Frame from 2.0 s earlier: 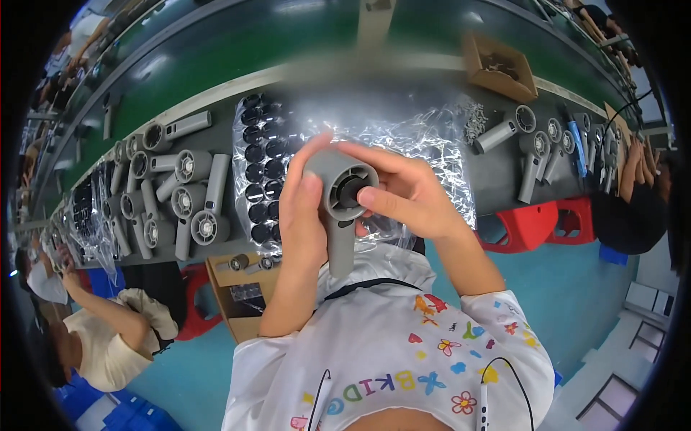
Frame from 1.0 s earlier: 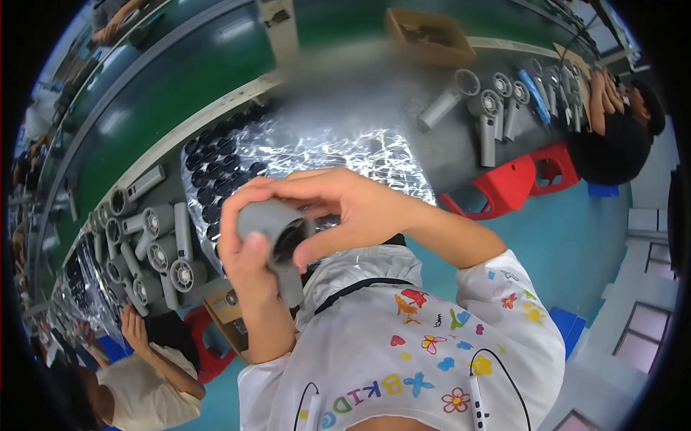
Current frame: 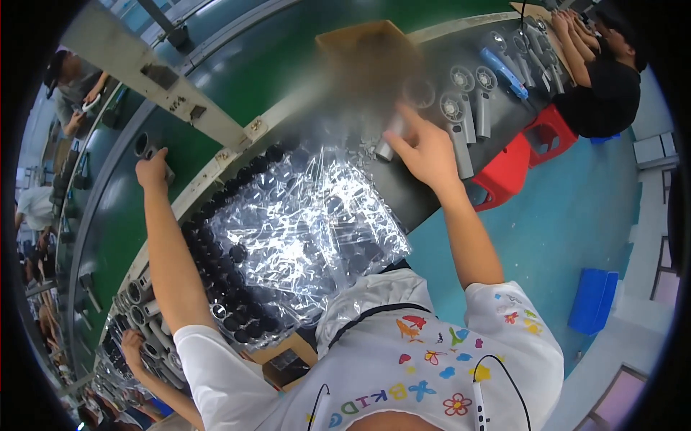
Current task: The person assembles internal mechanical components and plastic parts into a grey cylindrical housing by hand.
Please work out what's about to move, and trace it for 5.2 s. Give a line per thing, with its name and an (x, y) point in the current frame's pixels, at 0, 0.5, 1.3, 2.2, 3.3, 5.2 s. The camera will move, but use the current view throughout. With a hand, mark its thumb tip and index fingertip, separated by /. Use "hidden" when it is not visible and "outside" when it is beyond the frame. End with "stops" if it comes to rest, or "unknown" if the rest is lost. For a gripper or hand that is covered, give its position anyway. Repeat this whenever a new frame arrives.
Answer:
grey handheld fan housing: (152, 157) (105, 282) stops
grey handheld fan housing: (402, 121) (399, 128) (289, 275) (293, 264) (263, 275) (268, 265)
left hand: (166, 148)/(158, 157) (183, 197)/(184, 182) (272, 274)/(290, 236) (286, 260)/(285, 240) (256, 281)/(254, 249) (290, 275)/(242, 238)
right hand: (390, 135)/(402, 105) (396, 159)/(388, 129) (390, 149)/(389, 139) (309, 243)/(292, 243) (305, 299)/(260, 299) (279, 249)/(283, 235)

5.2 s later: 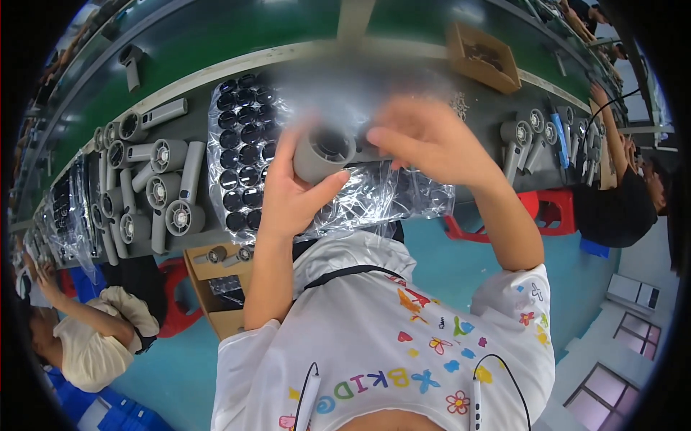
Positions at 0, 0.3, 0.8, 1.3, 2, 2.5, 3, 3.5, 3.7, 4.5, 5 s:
grey handheld fan housing: (339, 152) (330, 159) (310, 169) (301, 169) (296, 168) (296, 166) (302, 165) (295, 166) (294, 169) (298, 173) (323, 171)
left hand: (348, 176)/(317, 117) (339, 182)/(311, 133) (337, 189)/(304, 142) stops
right hand: (373, 138)/(372, 132) (354, 135)/(365, 141) (336, 143)/(353, 145) (337, 143)/(352, 150) (338, 140)/(355, 150) (338, 138)/(356, 149) (343, 139)/(356, 149) (337, 142)/(355, 151) (336, 148)/(356, 155) (334, 171)/(350, 168) (375, 106)/(381, 122)

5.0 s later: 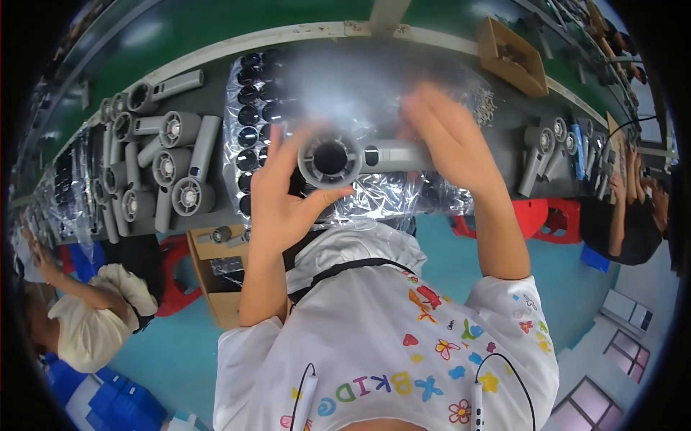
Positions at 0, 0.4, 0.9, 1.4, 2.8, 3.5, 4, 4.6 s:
grey handheld fan housing: (362, 157) (349, 61) outside (173, 6) stops
grey handheld fan housing: (534, 156) (534, 156) (534, 156) (534, 156) (266, 173) (278, 170) (347, 165) (349, 161)
round black plastic cap: hidden (403, 111) (526, 133) (505, 133) stops
left hand: (352, 188)/(325, 128) (331, 81)/(345, 68) outside (343, 75)/(344, 55) (298, 174)/(300, 155) (325, 174)/(322, 144) (387, 176)/(370, 144) (376, 173)/(357, 137)
right hand: (416, 94)/(418, 112) (398, 119)/(393, 103) (499, 142)/(502, 140) (513, 166)/(536, 161) (504, 115)/(512, 110) (501, 126)/(500, 124) (460, 125)/(449, 123) (390, 148)/(370, 126)

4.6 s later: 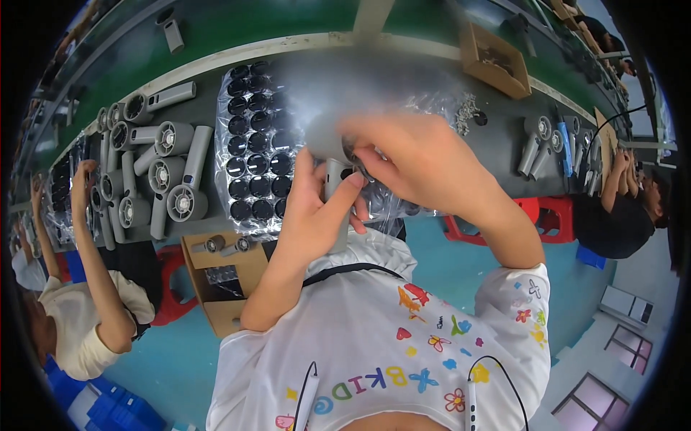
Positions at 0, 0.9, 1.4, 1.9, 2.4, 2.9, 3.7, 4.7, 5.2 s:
grey handheld fan housing: (337, 168) (332, 169) (341, 163) (331, 167) (333, 166) (336, 165) (338, 151) stops
left hand: (358, 176)/(339, 143) (355, 182)/(340, 153) (357, 179)/(340, 144) (342, 167)/(344, 143) (344, 166)/(345, 143) (348, 164)/(350, 141) (356, 153)/(328, 112) (350, 154)/(320, 114) (355, 154)/(323, 111)
right hand: (369, 151)/(348, 131) (370, 168)/(340, 135) (377, 204)/(344, 164) (484, 126)/(486, 121) (492, 110)/(485, 107) (476, 93)/(451, 78) (369, 123)/(361, 95) (356, 140)/(347, 120) (363, 140)/(349, 119)

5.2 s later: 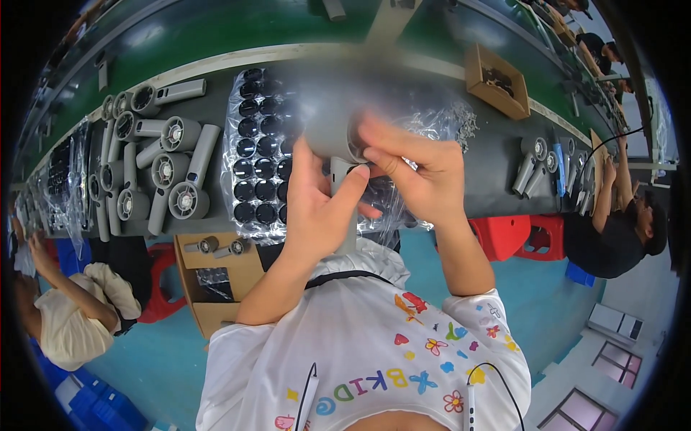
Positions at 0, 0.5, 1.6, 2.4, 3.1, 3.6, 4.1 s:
grey handheld fan housing: (339, 159) (343, 162) (360, 184) (346, 154) (299, 206) (351, 179) (344, 171)
round black plastic cap: hidden (357, 151) (363, 201) (321, 141) (335, 163) (348, 186) (362, 185)
left hand: (364, 166)/(334, 122) (358, 165)/(332, 121) (354, 208)/(344, 149) unknown
right hand: (372, 153)/(361, 132) (391, 177)/(367, 146) (363, 221)/(366, 149) (351, 188)/(354, 174) (326, 233)/(326, 211) (362, 236)/(345, 204) (375, 182)/(362, 139)

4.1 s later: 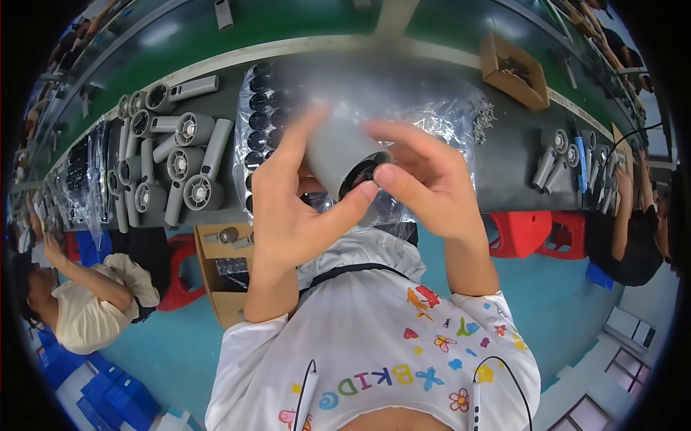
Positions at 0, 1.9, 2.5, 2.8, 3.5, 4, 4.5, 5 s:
grey handheld fan housing: (348, 162) (339, 186) (413, 259) (416, 261) (483, 288) (515, 219) (519, 215) (497, 233)
grey handheld fan housing: (362, 4) (362, 4) (362, 4) outside outside (314, 124) (317, 117) (317, 114)
round black plastic cap: (366, 176) (336, 163) (401, 252) (405, 253) hidden hidden hidden hidden
left hand: (367, 189)/(335, 107) (287, 123)/(328, 126) (274, 194)/(288, 171) (265, 7)/outside outside (252, 144)/(254, 139) stops
right hand: (379, 173)/(367, 130) (351, 231)/(339, 194) (411, 282)/(414, 272) (415, 280)/(417, 277) (474, 300)/(480, 291) (514, 227)/(522, 214) (517, 232)/(524, 217) (503, 244)/(508, 231)

